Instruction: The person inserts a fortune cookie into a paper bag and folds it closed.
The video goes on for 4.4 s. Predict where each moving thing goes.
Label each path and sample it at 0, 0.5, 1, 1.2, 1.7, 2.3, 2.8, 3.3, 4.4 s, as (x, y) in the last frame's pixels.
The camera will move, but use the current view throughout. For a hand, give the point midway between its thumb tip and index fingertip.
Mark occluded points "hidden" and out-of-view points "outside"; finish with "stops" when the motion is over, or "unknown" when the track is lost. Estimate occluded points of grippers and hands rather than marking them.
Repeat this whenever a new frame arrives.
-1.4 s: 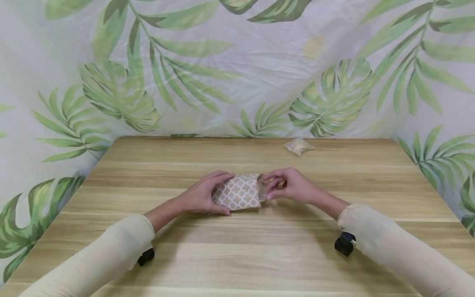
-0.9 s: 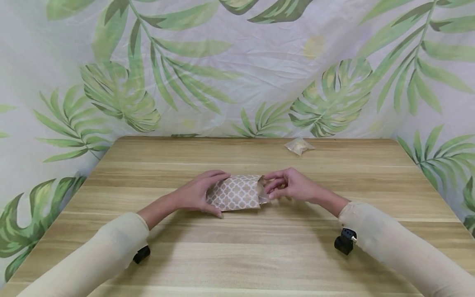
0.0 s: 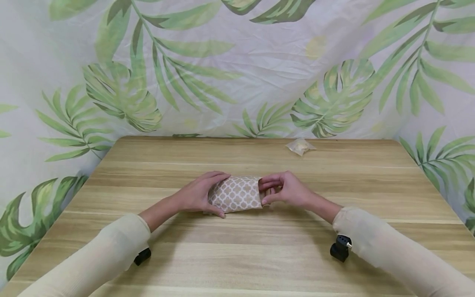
right hand: (252, 191) (252, 193) (251, 192) (251, 192) (249, 193) (259, 183) (273, 170) (277, 168) (291, 151)

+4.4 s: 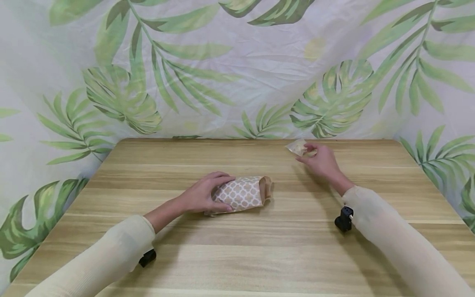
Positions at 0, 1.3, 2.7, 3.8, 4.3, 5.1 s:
fortune cookie in clear wrapper: (299, 148) (300, 148) (287, 166) (280, 180) (276, 191) (269, 192)
right hand: (291, 151) (293, 150) (280, 166) (271, 182) (266, 191) (257, 190)

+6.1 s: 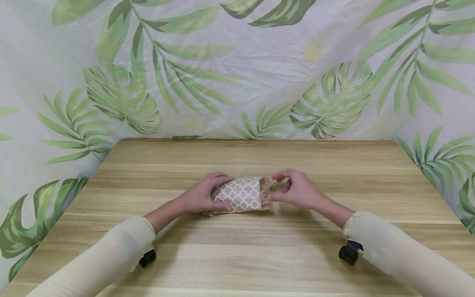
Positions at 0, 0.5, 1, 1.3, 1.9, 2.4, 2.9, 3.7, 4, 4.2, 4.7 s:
right hand: (261, 188) (261, 190) (260, 190) (259, 190) (257, 191) (256, 190) (256, 191) (256, 189) (257, 190) (257, 190) (250, 193)

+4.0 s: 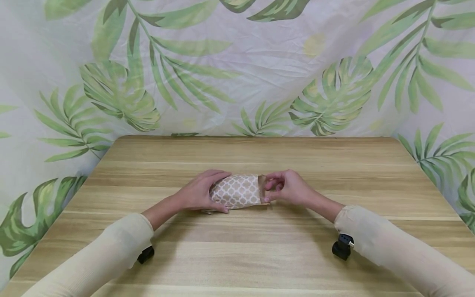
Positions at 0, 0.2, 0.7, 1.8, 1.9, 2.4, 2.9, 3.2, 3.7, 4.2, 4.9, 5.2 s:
patterned paper bag: (238, 191) (237, 192) (236, 192) (242, 194) (243, 194) (252, 193) (255, 190) (255, 183) (254, 175) (255, 172) (259, 176) (258, 176)
fortune cookie in clear wrapper: hidden hidden hidden hidden hidden hidden hidden hidden (257, 154) (258, 157) (262, 168) (262, 169)
left hand: (221, 191) (220, 191) (219, 191) (221, 182) (222, 182) (230, 178) (232, 171) (235, 167) (235, 164) (235, 165) (237, 172) (239, 174)
right hand: (256, 187) (256, 187) (250, 191) (269, 180) (268, 180) (263, 177) (261, 171) (261, 167) (263, 165) (264, 166) (266, 173) (265, 175)

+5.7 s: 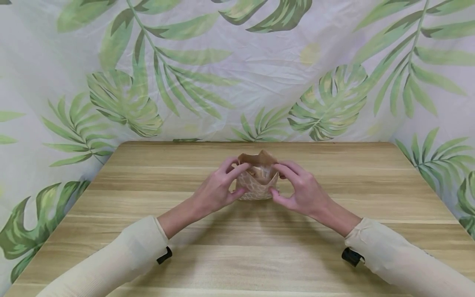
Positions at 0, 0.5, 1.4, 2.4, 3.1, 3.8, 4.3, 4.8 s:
patterned paper bag: (257, 179) (257, 179) (257, 180) (258, 189) (260, 192) (258, 200) stops
left hand: (241, 177) (243, 176) (241, 157) (245, 161) (242, 163) (241, 168) (239, 166) (238, 173)
right hand: (263, 177) (262, 173) (258, 158) (259, 158) (262, 160) (265, 167) (266, 166) (266, 172)

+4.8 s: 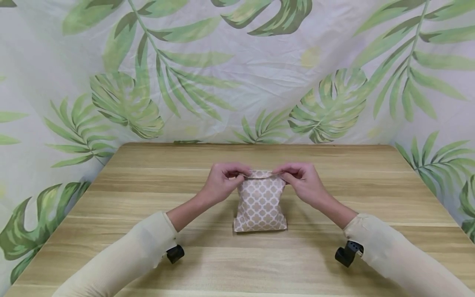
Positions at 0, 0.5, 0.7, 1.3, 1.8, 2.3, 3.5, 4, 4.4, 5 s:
left hand: (239, 174) (244, 176) (248, 174) (248, 174) (247, 174) (249, 172) (263, 173) (257, 176) (250, 175) (239, 174)

